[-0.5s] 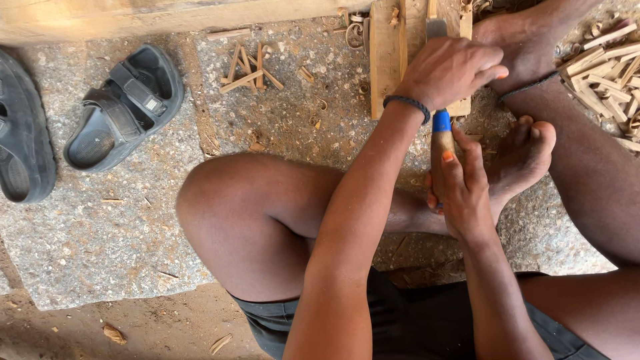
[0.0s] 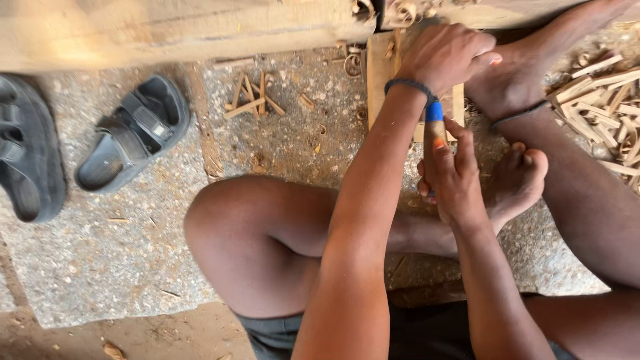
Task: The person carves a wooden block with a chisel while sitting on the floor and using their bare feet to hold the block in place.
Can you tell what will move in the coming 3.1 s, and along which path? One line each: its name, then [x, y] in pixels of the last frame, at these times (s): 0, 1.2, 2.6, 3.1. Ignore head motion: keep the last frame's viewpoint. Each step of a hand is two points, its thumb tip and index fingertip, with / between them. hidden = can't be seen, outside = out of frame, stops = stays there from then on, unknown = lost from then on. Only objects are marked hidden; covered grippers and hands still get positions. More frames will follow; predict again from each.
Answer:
chisel with wooden handle and blue band: [434, 110] [519, 143] [440, 184] [434, 173]
left hand: [501, 48]/[483, 46] [434, 89]/[429, 54] [514, 161]/[473, 151] [512, 143]/[466, 132]
right hand: [441, 136]/[437, 117] [526, 178]/[523, 155] [456, 218]/[450, 191] [442, 207]/[442, 177]

